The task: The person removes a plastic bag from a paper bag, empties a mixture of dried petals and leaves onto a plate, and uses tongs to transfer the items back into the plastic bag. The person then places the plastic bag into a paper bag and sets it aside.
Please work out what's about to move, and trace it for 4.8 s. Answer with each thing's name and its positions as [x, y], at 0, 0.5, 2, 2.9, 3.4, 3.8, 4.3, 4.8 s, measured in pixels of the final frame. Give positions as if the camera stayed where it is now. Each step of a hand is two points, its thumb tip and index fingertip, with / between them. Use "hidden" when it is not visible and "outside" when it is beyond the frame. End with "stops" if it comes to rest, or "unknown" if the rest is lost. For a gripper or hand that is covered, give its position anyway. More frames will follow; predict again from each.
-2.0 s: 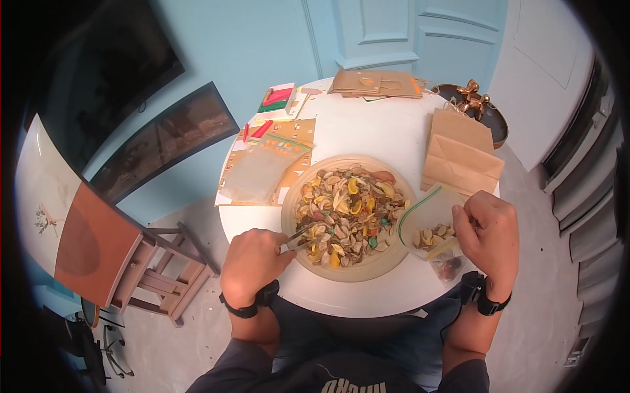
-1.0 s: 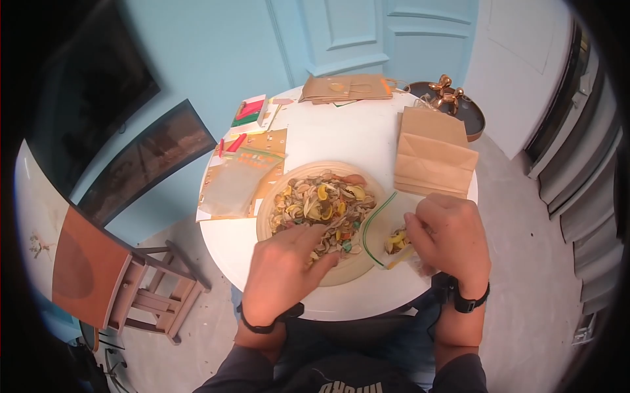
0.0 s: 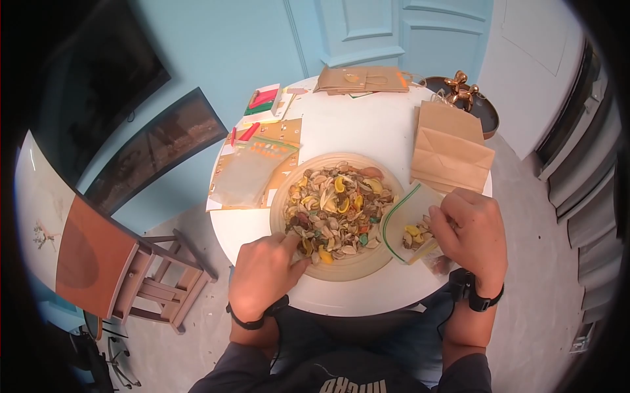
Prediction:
metal tongs: [296, 250] [305, 252] [309, 249] [313, 245] [312, 244] [320, 231] [324, 231] [330, 236]
left hand: [305, 263]/[295, 244] [311, 264]/[298, 256] [322, 262]/[312, 243] [317, 253]/[303, 250] [313, 250]/[302, 248] [314, 248]/[307, 236] [329, 245]/[319, 227] [331, 246]/[318, 242]

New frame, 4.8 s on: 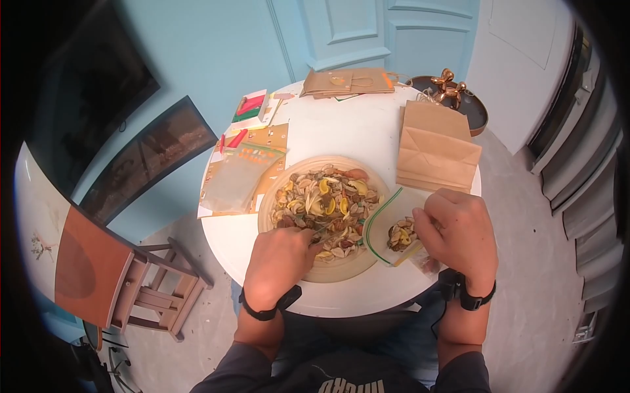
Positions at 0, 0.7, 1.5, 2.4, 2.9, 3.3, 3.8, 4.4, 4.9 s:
metal tongs: [316, 239] [327, 237] [308, 249] [354, 233] [337, 247] [315, 248] [316, 243] [332, 226] [312, 216]
clear zip bag with dried petals: [398, 232] [398, 231] [396, 231] [397, 233] [415, 226] [411, 226] [403, 227] [394, 231] [429, 217]
left hand: [317, 248]/[305, 245] [332, 253]/[321, 231] [310, 260]/[300, 256] [347, 250]/[341, 228] [344, 260]/[334, 238] [318, 255]/[304, 246] [313, 254]/[301, 253] [328, 243]/[319, 231] [307, 243]/[294, 222]

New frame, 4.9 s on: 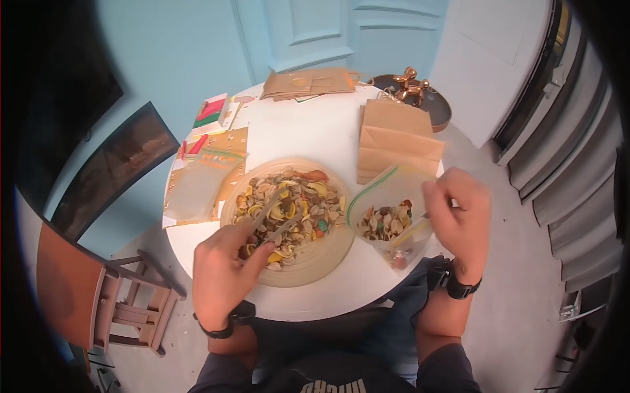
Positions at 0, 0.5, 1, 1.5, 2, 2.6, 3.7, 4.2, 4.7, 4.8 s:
metal tongs: [271, 222] [249, 237] [218, 257] [248, 267] [244, 258] [281, 227] [258, 258] [279, 242] [255, 255] [253, 253]
clear zip bag with dried petals: [390, 216] [389, 207] [382, 209] [379, 210] [375, 211] [368, 217] [361, 217] stops
left hand: [268, 249]/[254, 229] [249, 257]/[237, 240] [217, 272]/[207, 272] [246, 280]/[233, 278] [240, 272]/[232, 268] [290, 242]/[277, 221] [254, 273]/[248, 266] [274, 258]/[265, 247] [263, 266]/[250, 250] [256, 265]/[244, 251]
right hand: [428, 188]/[436, 200] [420, 176]/[431, 189] [410, 179]/[426, 193] [407, 180]/[421, 194] [401, 186]/[412, 197] [389, 200]/[400, 208] [381, 199]/[394, 206] [379, 205]/[393, 214] stops

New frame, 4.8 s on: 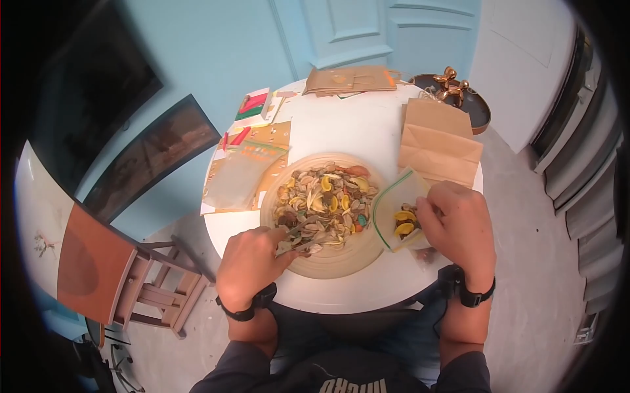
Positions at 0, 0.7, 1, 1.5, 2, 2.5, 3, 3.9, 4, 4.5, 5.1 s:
metal tongs: [291, 243] [289, 241] [295, 233] [317, 219] [318, 240] [318, 236] [318, 224] [313, 220] [306, 235] stops
clear zip bag with dried petals: [404, 215] [397, 214] [399, 215] [407, 213] [420, 209] [423, 208] [422, 216] [430, 213] [431, 212] [429, 223] [390, 250]
left hand: [294, 254]/[282, 240] [287, 251]/[278, 247] [288, 247]/[281, 238] [313, 239]/[302, 223] [324, 255]/[312, 244] [323, 246]/[310, 243] [309, 243]/[302, 232] [323, 240]/[308, 221] [344, 241]/[329, 203] [409, 235]/[401, 225] [353, 229]/[336, 191]
right hand: [424, 201]/[435, 212] [415, 200]/[426, 209] [416, 202]/[428, 211] [427, 196]/[436, 207] [452, 182]/[460, 198] [453, 185]/[461, 202] [442, 187]/[450, 201] [453, 182]/[460, 201] [454, 183]/[459, 202] [452, 186]/[445, 166] [430, 208]/[430, 201]

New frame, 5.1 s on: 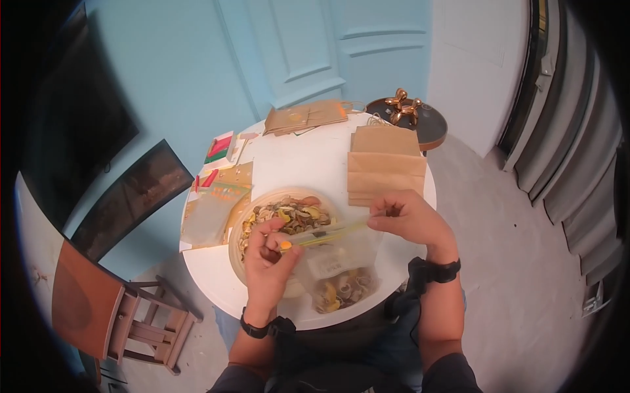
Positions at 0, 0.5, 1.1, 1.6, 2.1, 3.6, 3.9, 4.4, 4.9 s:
clear zip bag with dried petals: [336, 265] [334, 276] [341, 282] [344, 284] [346, 284] [275, 158] [255, 117] [375, 131] [493, 233]
left hand: [299, 250]/[282, 220] [315, 266]/[316, 259] [339, 283]/[337, 274] [338, 281]/[338, 275] [338, 282]/[337, 276] [187, 260]/[177, 241] [173, 254]/[169, 242] [281, 268]/[269, 238] [403, 159]/[398, 138]
right hand: [369, 224]/[369, 219] [357, 252]/[359, 240] [355, 266]/[357, 256] [354, 267]/[354, 259] [354, 264]/[353, 259] [284, 111]/[290, 121] [260, 85]/[266, 91] [401, 77]/[394, 69] [520, 200]/[508, 201]

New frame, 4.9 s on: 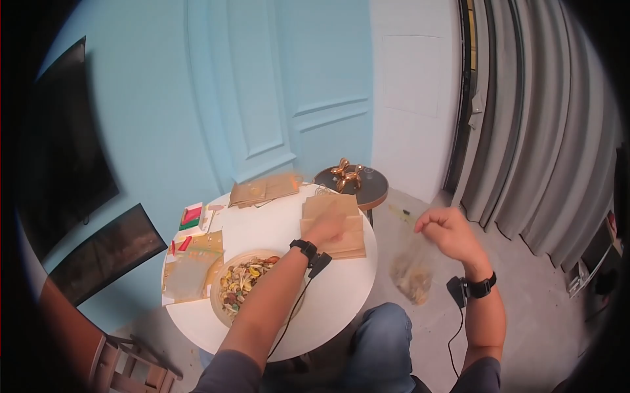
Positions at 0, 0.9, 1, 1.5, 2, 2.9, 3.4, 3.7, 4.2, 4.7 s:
clear zip bag with dried petals: [411, 255] [403, 279] [398, 285] [399, 317] hidden hidden hidden [421, 299] [478, 297] [376, 250]
brown paper bag with handles: [333, 227] [329, 257] [325, 267] [333, 287] [359, 287] [363, 301] [359, 303] [361, 300] [364, 293] [362, 307]
left hand: [345, 219]/[340, 203] [293, 290]/[294, 283] [291, 307]/[292, 301] [297, 328]/[297, 324] [316, 338]/[315, 333] [365, 313]/[361, 266] [312, 308]/[297, 308] [331, 305]/[313, 300] [353, 299]/[329, 296] [302, 289]/[306, 295]
right hand: [426, 228]/[418, 231] [414, 223]/[404, 236] [408, 229]/[398, 239] [401, 270]/[399, 283] [414, 264]/[400, 262] [378, 296]/[379, 297] [399, 284]/[401, 294] [421, 280]/[420, 297] [558, 198]/[528, 279] [406, 214]/[397, 241]

